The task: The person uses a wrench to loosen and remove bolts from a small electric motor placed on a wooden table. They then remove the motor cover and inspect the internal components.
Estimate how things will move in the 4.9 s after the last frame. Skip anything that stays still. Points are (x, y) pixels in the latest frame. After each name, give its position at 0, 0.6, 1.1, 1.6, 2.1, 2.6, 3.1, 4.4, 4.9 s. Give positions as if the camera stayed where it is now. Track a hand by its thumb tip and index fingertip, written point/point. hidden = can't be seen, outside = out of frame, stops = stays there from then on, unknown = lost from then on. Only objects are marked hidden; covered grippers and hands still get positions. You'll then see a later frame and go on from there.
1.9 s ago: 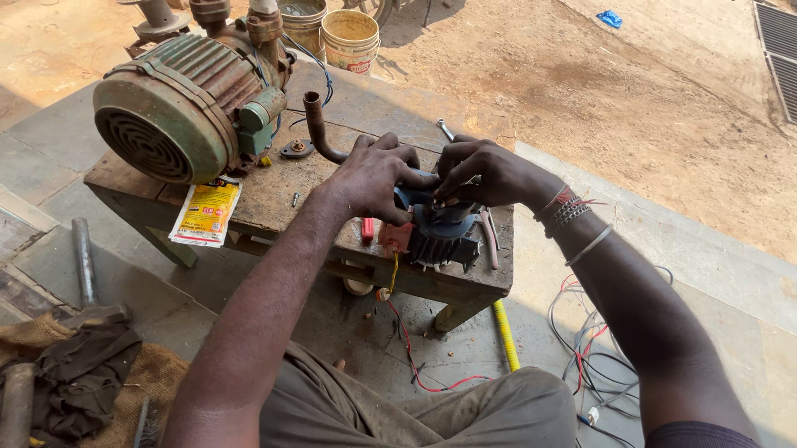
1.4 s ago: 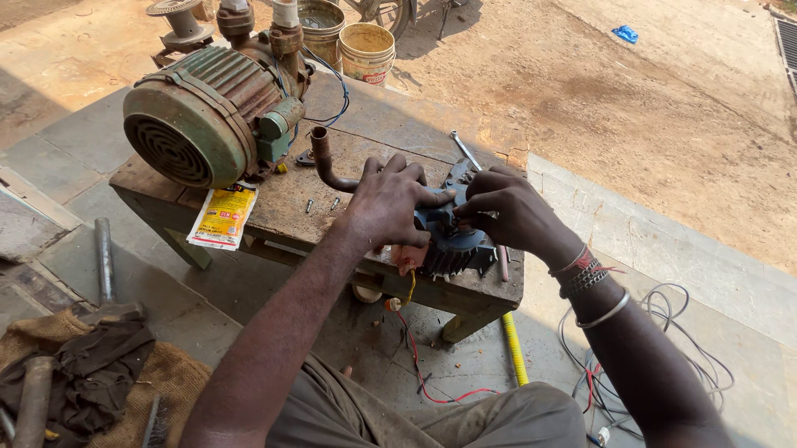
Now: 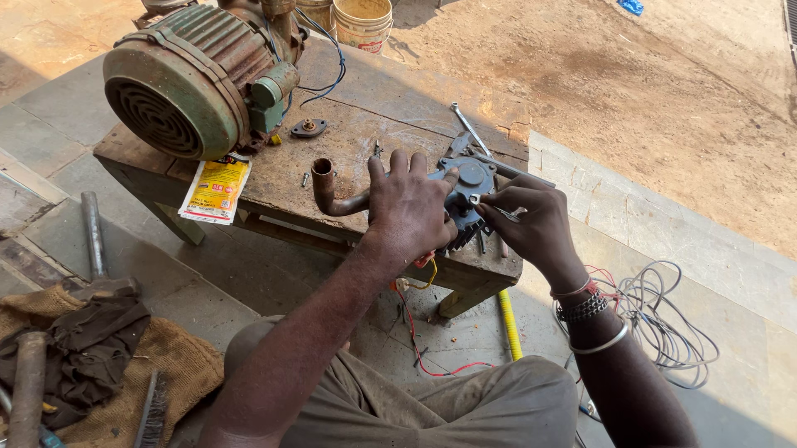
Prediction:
small blue-grey electric pump motor: (461, 197) (466, 185) (467, 190) (467, 186) (460, 199) (461, 194) (463, 194) (468, 181) (469, 187)
small silver wrench: (497, 208) (495, 207) (497, 204) (503, 192) (482, 194) (488, 198) (488, 202) (498, 199) (497, 204)
left hand: (447, 230)/(447, 178) (449, 212)/(444, 168) (449, 224)/(446, 173) (450, 228)/(448, 172) (430, 223)/(456, 172) (437, 227)/(449, 169) (438, 230)/(447, 176) (452, 226)/(446, 176) (451, 227)/(452, 174)
right hand: (479, 209)/(486, 201) (482, 206)/(486, 205) (496, 206)/(497, 197) (491, 198)/(486, 188) (483, 203)/(477, 191) (487, 201)/(484, 194) (481, 203)/(485, 198) (487, 204)/(492, 200) (490, 214)/(492, 203)

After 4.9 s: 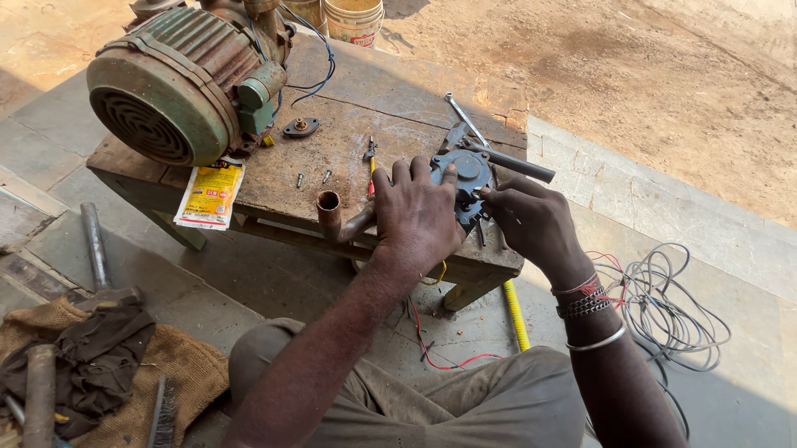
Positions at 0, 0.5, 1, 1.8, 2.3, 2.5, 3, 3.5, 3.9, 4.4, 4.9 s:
small blue-grey electric pump motor: (462, 182) (461, 174) (432, 180) (457, 179) (457, 171) (451, 179) (453, 171) (451, 173) (453, 171) stops
small silver wrench: (491, 198) (491, 188) (509, 238) (473, 223) (500, 182) (488, 175) (482, 178) (502, 175) (481, 175) (497, 174) (483, 171)
left hand: (445, 223)/(444, 169) (449, 224)/(440, 169) (420, 166)/(431, 129) (461, 217)/(464, 164) (460, 200)/(467, 162) (461, 198)/(457, 149) (465, 197)/(458, 147) (464, 196)/(456, 147) (467, 199)/(458, 149) (465, 198)/(459, 158) (469, 196)/(460, 163)
right hand: (485, 208)/(485, 197) (480, 203)/(480, 195) (509, 245)/(510, 234) (456, 226)/(462, 232) (506, 190)/(509, 190) (491, 180)/(489, 173) (486, 179)/(486, 172) (509, 182)/(502, 176) (485, 176)/(488, 182) (498, 180)/(502, 180) (485, 172)/(490, 171)

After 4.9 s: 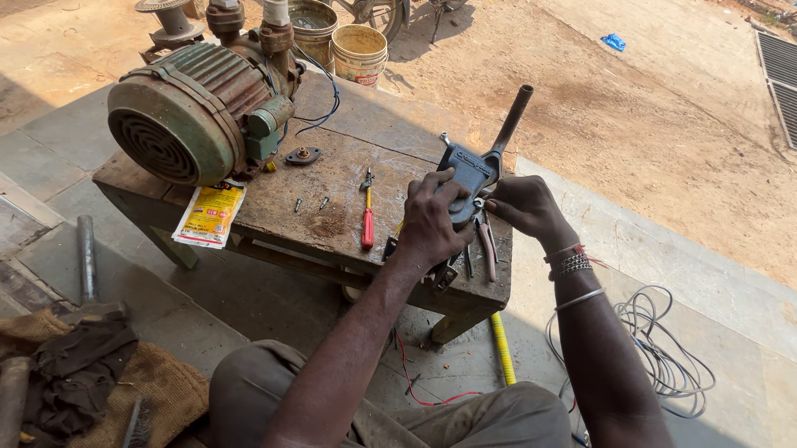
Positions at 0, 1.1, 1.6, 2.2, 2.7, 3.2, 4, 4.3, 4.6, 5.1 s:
small silver wrench: (484, 203) (490, 211) (494, 217) (489, 216) (507, 214) (500, 213) (506, 219) (487, 207) (514, 213) (502, 217)
right hand: (487, 205)/(491, 204) (488, 212)/(490, 206) (486, 220)/(488, 213) (481, 221)/(485, 212) (497, 211)/(500, 209) (489, 215)/(490, 208) (495, 216)/(497, 213) (488, 217)/(493, 216) (500, 211)/(506, 208) (491, 216)/(495, 212)

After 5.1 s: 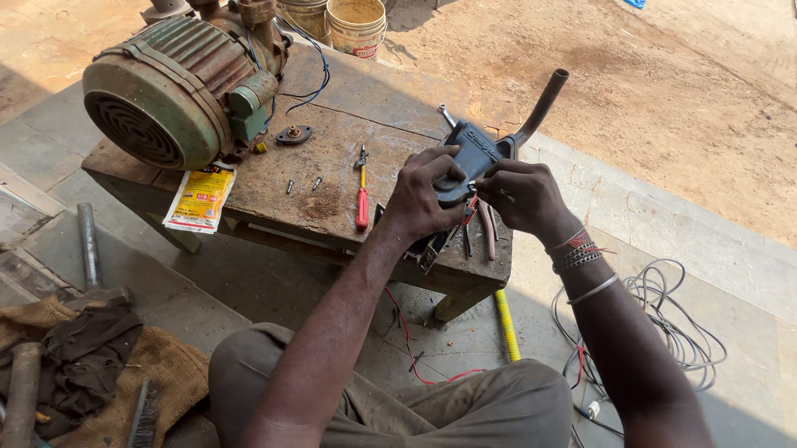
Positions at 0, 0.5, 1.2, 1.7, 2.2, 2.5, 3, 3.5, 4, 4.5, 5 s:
small silver wrench: (488, 190) (497, 177) (483, 202) (481, 193) (485, 193) (479, 190) (493, 190) (470, 188) (484, 184) (487, 189) (485, 173)
right hand: (477, 190)/(480, 186) (488, 177)/(494, 175) (478, 209)/(478, 204) (482, 198)/(488, 193) (468, 198)/(475, 194) (467, 190)/(473, 191) (482, 189)/(484, 182) (469, 190)/(477, 185) (471, 183)/(476, 176) (479, 185)/(482, 174) (479, 174)/(480, 169)

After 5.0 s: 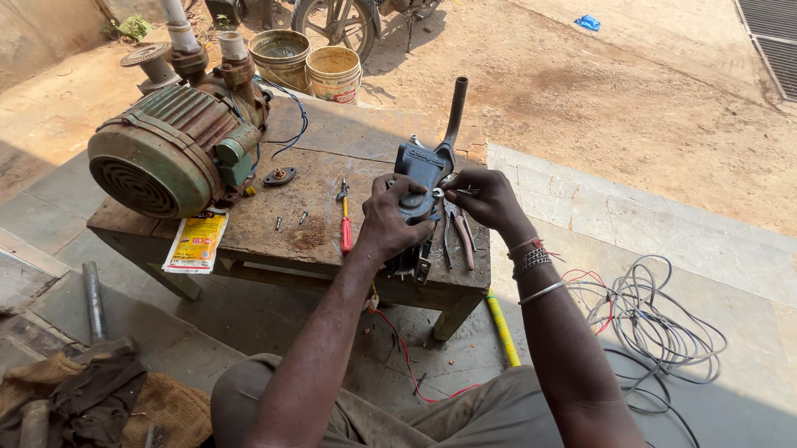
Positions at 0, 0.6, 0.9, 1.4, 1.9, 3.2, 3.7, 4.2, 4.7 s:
small blue-grey electric pump motor: (417, 197) (414, 197) (417, 195) (417, 201) (419, 194) (414, 187) (409, 189) (411, 193) (399, 213)
small silver wrench: (453, 192) (449, 184) (446, 187) (451, 195) (448, 189) (441, 181) (437, 183) (473, 148) (444, 195)
left hand: (428, 224)/(421, 188) (434, 227)/(423, 188) (432, 230)/(426, 188) (433, 238)/(430, 192) (436, 225)/(427, 186) (437, 209)/(404, 176) (437, 205)/(397, 175) (431, 231)/(397, 174) (417, 229)/(420, 166)
right hand: (447, 194)/(448, 189) (448, 188)/(442, 184) (447, 185)/(442, 186) (451, 183)/(462, 192) (451, 182)/(456, 181) (449, 183)/(461, 196) (444, 190)/(455, 196) (479, 138)/(485, 155) (447, 191)/(457, 198)

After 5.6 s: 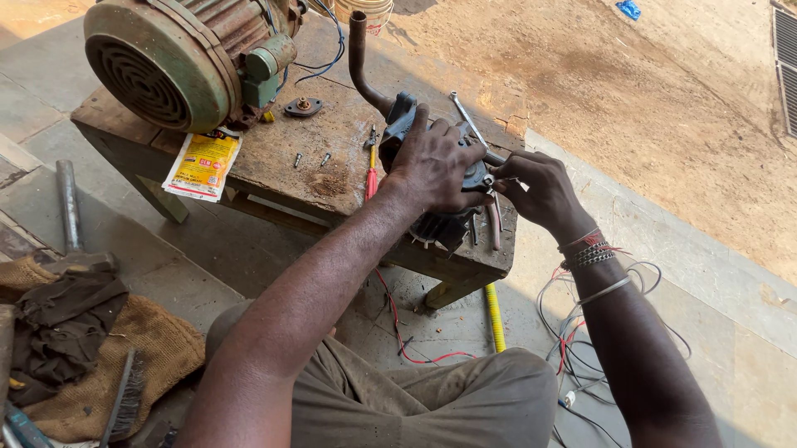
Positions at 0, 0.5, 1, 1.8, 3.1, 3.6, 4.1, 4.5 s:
small blue-grey electric pump motor: (443, 183) (445, 182) (442, 178) (450, 189) (454, 194) (458, 184) (458, 190) (449, 195)
small silver wrench: (502, 182) (504, 183) (496, 177) (504, 175) (485, 202) (472, 208) (493, 192) (481, 179)
left hand: (489, 205)/(473, 154) (490, 205)/(469, 155) (493, 196)/(465, 151) (424, 218)/(438, 143) (447, 220)/(438, 161) (465, 221)/(442, 166) (449, 226)/(444, 164) (439, 225)/(447, 166)
right hand: (491, 184)/(498, 178) (501, 180)/(500, 178) (501, 176)/(511, 182) (492, 176)/(510, 179) (472, 201)/(481, 201) (479, 203)/(487, 211) (484, 194)/(491, 185) (472, 186)/(465, 179)

